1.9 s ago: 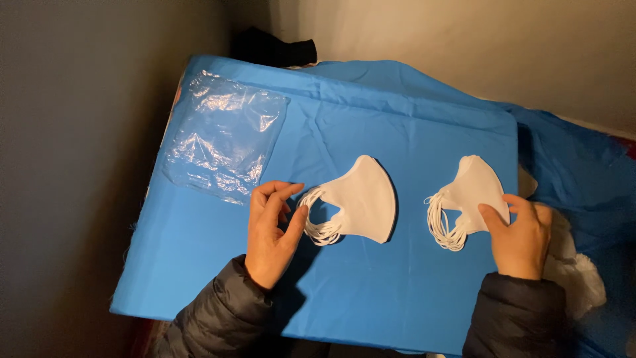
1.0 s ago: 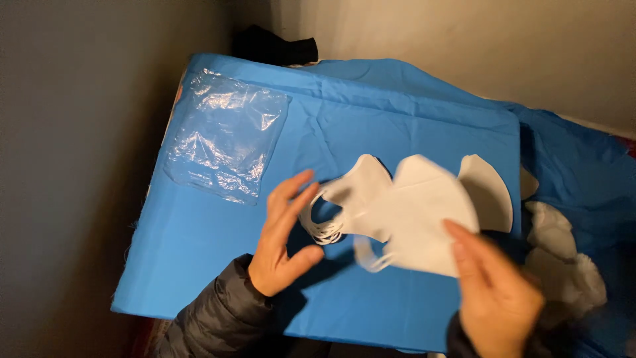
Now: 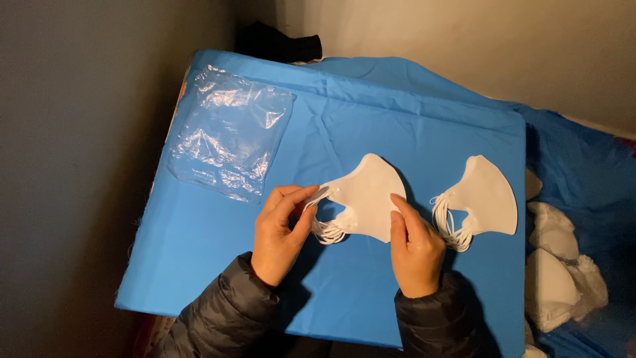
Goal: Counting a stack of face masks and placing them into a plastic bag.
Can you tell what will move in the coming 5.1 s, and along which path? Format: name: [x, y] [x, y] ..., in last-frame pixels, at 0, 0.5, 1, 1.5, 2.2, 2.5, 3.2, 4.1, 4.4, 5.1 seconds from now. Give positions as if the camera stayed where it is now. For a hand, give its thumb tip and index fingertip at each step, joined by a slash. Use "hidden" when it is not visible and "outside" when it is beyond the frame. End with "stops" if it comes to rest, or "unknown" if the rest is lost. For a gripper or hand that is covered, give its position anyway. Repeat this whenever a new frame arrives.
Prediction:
white face mask: [485, 196] [485, 196] [485, 196] [480, 193] [486, 193] [487, 195] [374, 189] [373, 194] stops
left hand: [314, 211]/[316, 190] [313, 212]/[317, 192] [302, 205]/[308, 190] [302, 208]/[307, 195] [304, 208]/[308, 195] [308, 216]/[311, 195] [316, 210]/[316, 181] [311, 211]/[308, 184] stops
right hand: [395, 215]/[398, 198] [392, 217]/[393, 198] [504, 210]/[525, 191] [489, 215]/[509, 199] [507, 213]/[533, 182] [521, 215]/[532, 207] [399, 216]/[415, 178] [482, 210]/[495, 188] [488, 215]/[509, 200] [490, 213]/[512, 190]

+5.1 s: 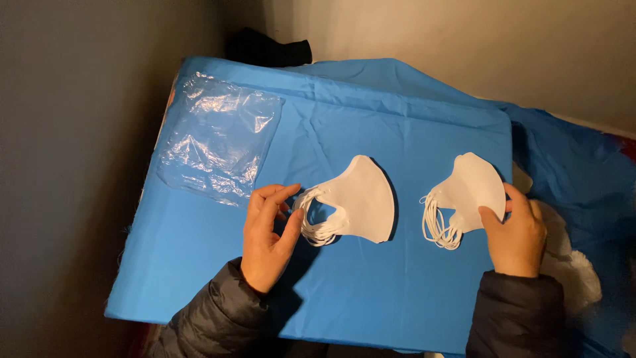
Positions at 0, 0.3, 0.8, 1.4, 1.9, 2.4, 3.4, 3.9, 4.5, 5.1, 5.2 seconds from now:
white face mask: [475, 191] [475, 191] [406, 237] [366, 194] [360, 196] [361, 196] [361, 196] hidden hidden hidden hidden
white face mask: hidden hidden [473, 191] [473, 191] [473, 191] [473, 190] [450, 190] [375, 191] [362, 194] stops
left hand: [301, 217]/[298, 188] [301, 216]/[298, 188] [329, 273]/[308, 184] [308, 210]/[301, 181] [311, 214]/[308, 189] [305, 216]/[304, 191] [312, 226]/[311, 196] [314, 223]/[308, 182] [306, 209]/[308, 185] stops
right hand: [484, 211]/[505, 187] [500, 206]/[507, 201] [444, 255]/[452, 244] [394, 206]/[396, 183] [386, 205]/[379, 193] [487, 204]/[504, 189] [480, 220]/[483, 201] [406, 221]/[406, 199] [387, 216]/[384, 198] [464, 203]/[469, 186] [478, 203]/[489, 184]

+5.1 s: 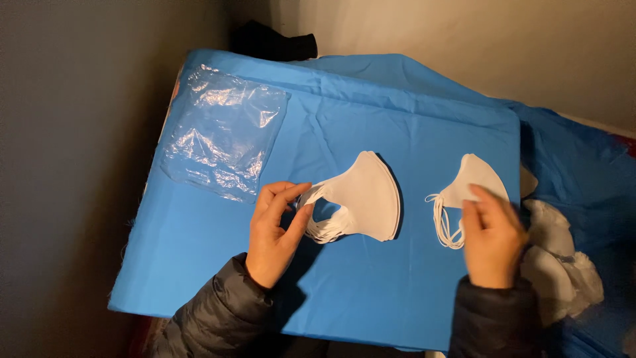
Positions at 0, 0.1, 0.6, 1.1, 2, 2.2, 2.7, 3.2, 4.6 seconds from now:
white face mask: [475, 183] [475, 183] [475, 183] [475, 183] [486, 195] [451, 222] [380, 190] [364, 193] [367, 196]
left hand: [310, 211]/[310, 188] [310, 211]/[309, 188] [309, 213]/[311, 192] [309, 213]/[311, 194] [314, 219]/[315, 193] [340, 244]/[329, 181] [320, 207]/[320, 177] [317, 212]/[317, 181] [311, 203]/[311, 181]
right hand: [468, 206]/[473, 188] [480, 205]/[492, 186] [482, 211]/[506, 193] [482, 210]/[497, 200] [523, 218]/[529, 211] [491, 241]/[496, 235] [413, 202]/[419, 172] [392, 201]/[379, 186] [498, 208]/[508, 211]

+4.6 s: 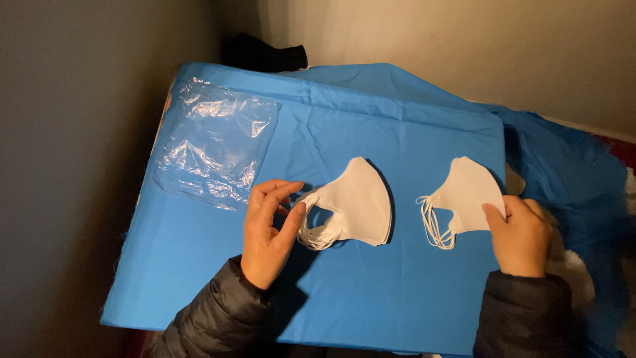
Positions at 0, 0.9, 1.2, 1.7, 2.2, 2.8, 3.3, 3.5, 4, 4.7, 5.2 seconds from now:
white face mask: [471, 194] [367, 199] [362, 201] [359, 200] [358, 200] [358, 200] [358, 200] [358, 200] hidden hidden hidden
white face mask: hidden [469, 195] [469, 195] [469, 195] [469, 195] [468, 195] [466, 197] [432, 222] [368, 199] [349, 197] [349, 197]
left hand: [304, 209]/[303, 187] [313, 215]/[309, 184] [313, 214]/[314, 188] [312, 219]/[314, 191] [316, 214]/[309, 185] [307, 215]/[306, 190] [308, 219]/[306, 189] [318, 249]/[319, 197] [313, 219]/[311, 187] [314, 214]/[307, 183] [307, 215]/[304, 187]
right hand: [489, 209]/[498, 212] [396, 216]/[403, 182] [389, 215]/[389, 189] [387, 213]/[382, 193] [426, 210]/[428, 190] [479, 212]/[501, 190] [490, 212]/[499, 208] [467, 244]/[469, 236] [396, 223]/[407, 184] [395, 207]/[399, 187] [478, 211]/[503, 191]

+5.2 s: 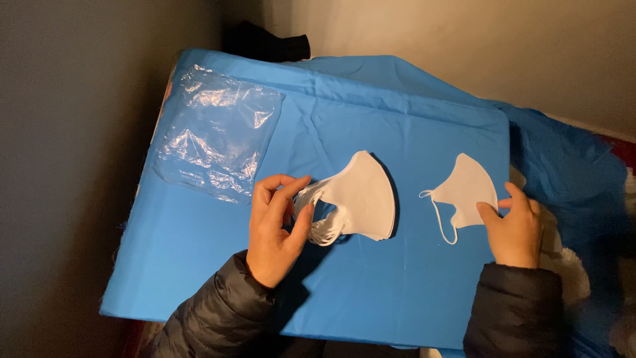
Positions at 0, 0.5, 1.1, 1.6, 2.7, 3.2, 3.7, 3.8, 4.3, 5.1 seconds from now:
white face mask: [468, 190] [476, 190] [415, 216] [381, 192] hidden hidden hidden hidden hidden hidden
stack of white face masks: [363, 196] [363, 196] [363, 196] [363, 196] [364, 195] [385, 198] [374, 213] [365, 208] [350, 209] [322, 225]
left hand: [311, 209]/[308, 181] [314, 213]/[313, 186] [349, 252]/[358, 206] [313, 208]/[319, 181] [354, 195]/[332, 158] [360, 210]/[360, 189] [345, 215]/[348, 202] [339, 209]/[341, 191] [339, 203]/[338, 178] [334, 229]/[329, 189]
right hand: [482, 207]/[508, 188] [507, 207]/[514, 204] [453, 229]/[449, 220] [409, 209]/[420, 181] [386, 206]/[398, 179] [389, 215]/[412, 170] [400, 205]/[396, 191] [386, 211]/[395, 187] [372, 206]/[404, 182] [349, 246]/[368, 200]

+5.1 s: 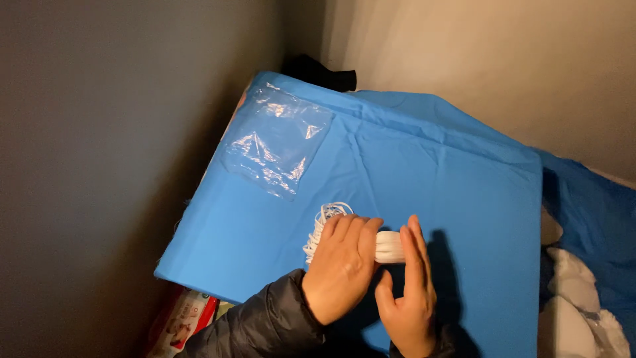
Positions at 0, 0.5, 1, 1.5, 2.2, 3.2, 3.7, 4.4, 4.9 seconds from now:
stack of white face masks: [380, 247] [388, 247] [387, 252] [389, 256] [387, 255] [380, 283] [380, 280] [357, 283] [360, 275]
clear plastic bag: [276, 139] [276, 139] [276, 139] [276, 139] [276, 139] [276, 139] [276, 139] [355, 195] [365, 202]
left hand: [381, 256]/[381, 219] [384, 261]/[384, 220] [374, 255]/[377, 238] [376, 262]/[381, 243] [374, 261]/[379, 245] [332, 293]/[337, 250] [252, 153]/[271, 125] [342, 221]/[344, 211] [347, 222]/[349, 216]
right hand: [390, 276]/[415, 234] [387, 274]/[412, 233] [379, 279]/[405, 229] [380, 280]/[405, 231] [383, 276]/[412, 230] [402, 281]/[401, 260] [402, 277]/[401, 257] [376, 280]/[378, 255] [373, 268]/[375, 243]

